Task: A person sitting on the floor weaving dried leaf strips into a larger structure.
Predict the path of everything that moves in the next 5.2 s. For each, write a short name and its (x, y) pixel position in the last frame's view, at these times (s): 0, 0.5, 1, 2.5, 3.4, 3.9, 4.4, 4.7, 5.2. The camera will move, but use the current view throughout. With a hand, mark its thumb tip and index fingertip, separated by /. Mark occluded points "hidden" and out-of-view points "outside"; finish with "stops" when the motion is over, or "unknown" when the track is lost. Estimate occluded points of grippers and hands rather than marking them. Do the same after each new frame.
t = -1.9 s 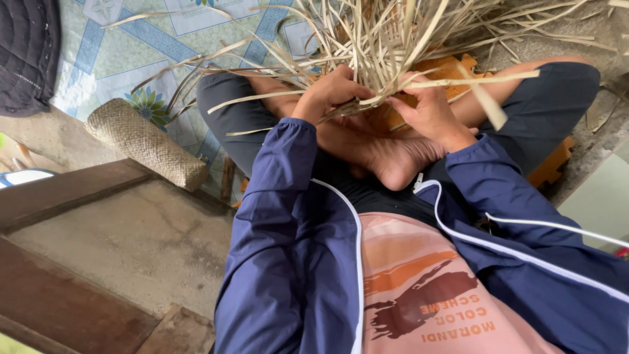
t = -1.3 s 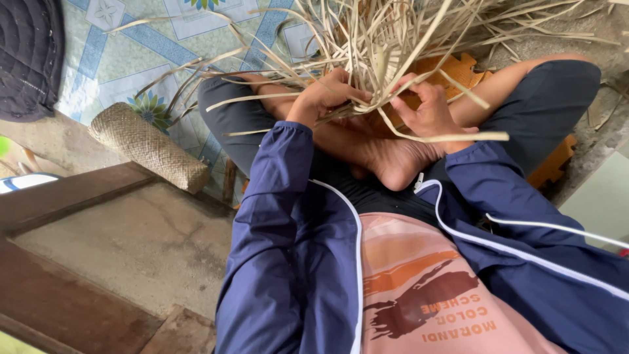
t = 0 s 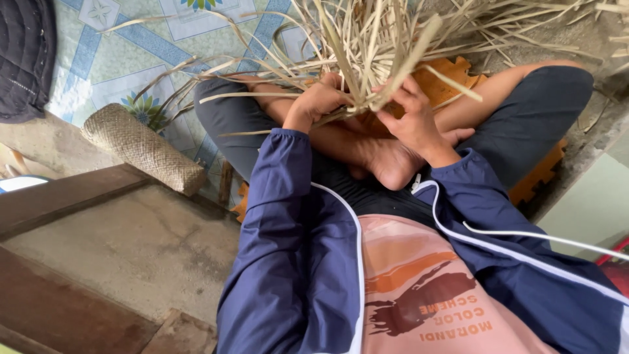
left hand: (353, 100)/(357, 92) (354, 95)/(349, 93) (360, 94)/(354, 95) (375, 107)/(368, 108) (362, 102)/(368, 93) (380, 100)/(367, 98) (390, 112)/(383, 104) (386, 119)/(385, 108) (390, 113)/(372, 88)
right hand: (372, 109)/(372, 91) (371, 99)/(377, 87) (364, 100)/(370, 89) (380, 113)/(378, 115) (382, 105)/(383, 107) (349, 140)/(372, 114) (536, 218)/(453, 224) (388, 113)/(390, 95) (403, 106)/(401, 107)

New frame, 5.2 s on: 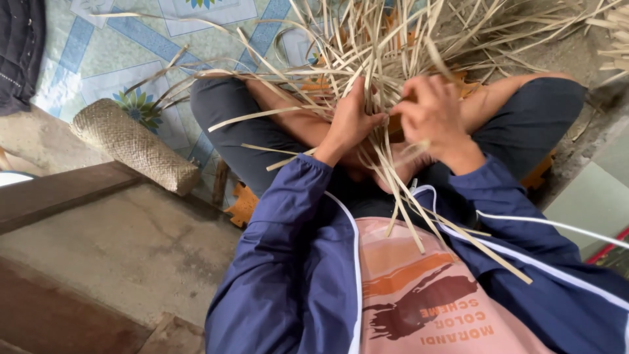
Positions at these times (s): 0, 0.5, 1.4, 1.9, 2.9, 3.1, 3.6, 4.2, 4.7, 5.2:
partly woven dried leaf basket: (379, 79) (373, 76) (366, 83) (370, 85) (371, 92) (372, 89) (362, 92) (355, 89) (353, 91) (362, 97)
left hand: (390, 118)/(373, 93) (385, 121)/(366, 93) (356, 134)/(353, 126) (387, 97)/(380, 93) (354, 129)/(351, 135) (351, 130)/(349, 135) (346, 138)/(345, 141) (345, 140)/(339, 139) (346, 139)/(339, 141) (346, 147)/(340, 138)
right hand: (403, 112)/(401, 113) (382, 111)/(392, 107) (347, 135)/(339, 134) (311, 151)/(310, 151) (434, 73)/(440, 60) (405, 79)/(403, 60) (378, 88)/(369, 72) (344, 131)/(350, 123) (340, 130)/(348, 127) (358, 148)/(358, 147)

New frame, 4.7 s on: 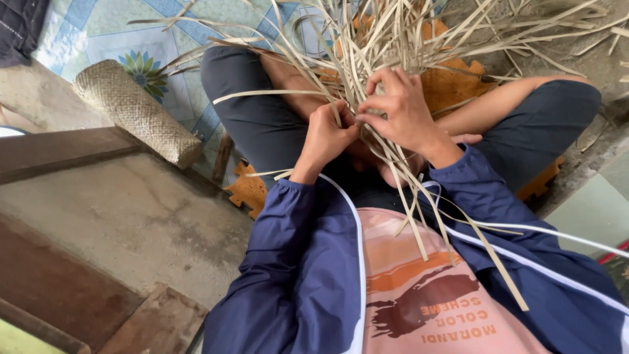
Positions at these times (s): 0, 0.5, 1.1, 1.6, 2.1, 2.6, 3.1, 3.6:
partly woven dried leaf basket: (374, 75) (381, 82) (384, 85) (386, 79) (384, 80) (377, 83) (382, 87) (405, 64)
left hand: (360, 126)/(352, 127) (359, 134)/(354, 124) (367, 130)/(365, 116) (369, 137)/(367, 116) (370, 130)/(366, 117) (369, 127)/(366, 126) (375, 125)/(367, 128) (378, 112)/(379, 108)
right hand: (355, 115)/(364, 113) (371, 136)/(371, 135) (382, 133)/(381, 130) (382, 118)/(375, 119) (377, 121)/(377, 116) (373, 109)/(380, 98) (382, 140)/(387, 150) (501, 94)/(500, 61)

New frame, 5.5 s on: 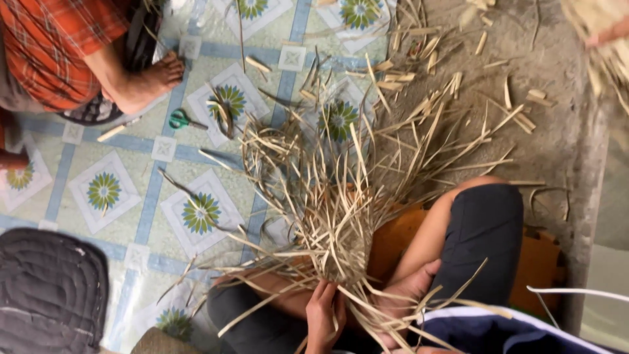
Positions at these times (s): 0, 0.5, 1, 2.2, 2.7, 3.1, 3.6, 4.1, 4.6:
partly woven dried leaf basket: (342, 246) (366, 243) (408, 219) (346, 273) (348, 277) (348, 273) (354, 269) stops
left hand: (341, 297)/(343, 284) (352, 278)/(349, 276) (395, 262)/(390, 258) (348, 313)/(345, 311) (356, 313)/(355, 315) (358, 307)/(355, 310) (362, 310)/(359, 310) (359, 301)/(357, 306) (358, 304)/(352, 306)

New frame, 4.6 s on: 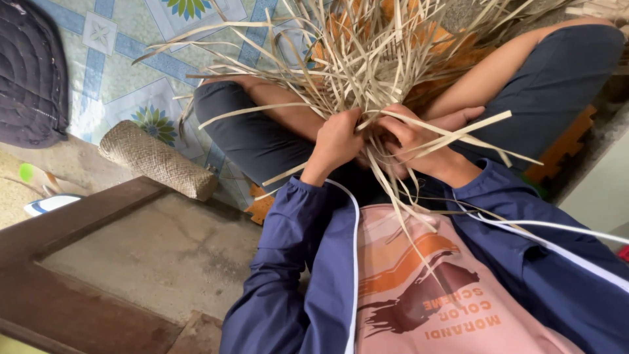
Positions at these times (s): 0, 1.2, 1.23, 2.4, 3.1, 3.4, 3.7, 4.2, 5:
partly woven dried leaf basket: (369, 87) (370, 86) (370, 86) (373, 88) (367, 85) (380, 74) (373, 91) (374, 88) (374, 97)
left hand: (365, 127)/(357, 129) (375, 127)/(366, 130) (375, 127)/(366, 129) (377, 125)/(372, 134) (381, 130)/(375, 125) (388, 122)/(377, 116) (384, 128)/(380, 133) (390, 122)/(380, 123) (383, 138)/(377, 124)
right hand: (382, 142)/(375, 124) (385, 142)/(383, 132) (387, 141)/(384, 127) (381, 132)/(388, 134) (370, 120)/(374, 114) (366, 135)/(374, 108) (376, 45)/outside (410, 180)/(394, 188) (413, 30)/(410, 29)

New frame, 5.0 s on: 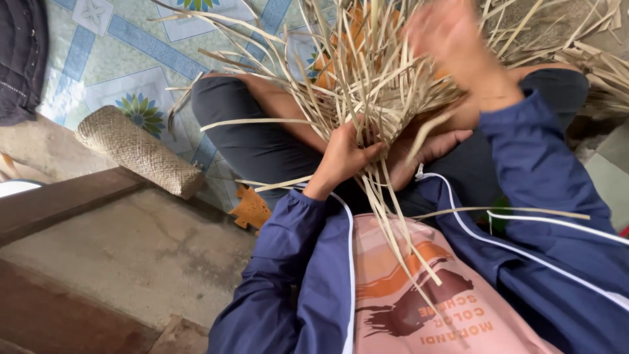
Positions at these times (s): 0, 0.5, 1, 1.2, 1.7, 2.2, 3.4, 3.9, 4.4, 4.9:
partly woven dried leaf basket: (374, 108) (369, 106) (371, 109) (366, 104) (355, 104) (369, 101) (349, 106) (348, 106) (347, 104) (348, 110)
left hand: (379, 149)/(375, 135) (382, 145)/(371, 131) (379, 144)/(360, 119) (365, 142)/(352, 124) (344, 144)/(339, 131) (341, 141)/(342, 134) (332, 151)/(326, 149) (338, 152)/(338, 144) (338, 152)/(336, 144) (342, 150)/(331, 142)
right hand: (417, 50)/(414, 49) (389, 135)/(391, 127) (383, 164)/(378, 163) (341, 158)/(341, 165) (313, 149)/(315, 151) (302, 148)/(306, 153) (361, 153)/(352, 129) (350, 161)/(349, 138) (347, 143)/(346, 136) (340, 155)/(343, 153)

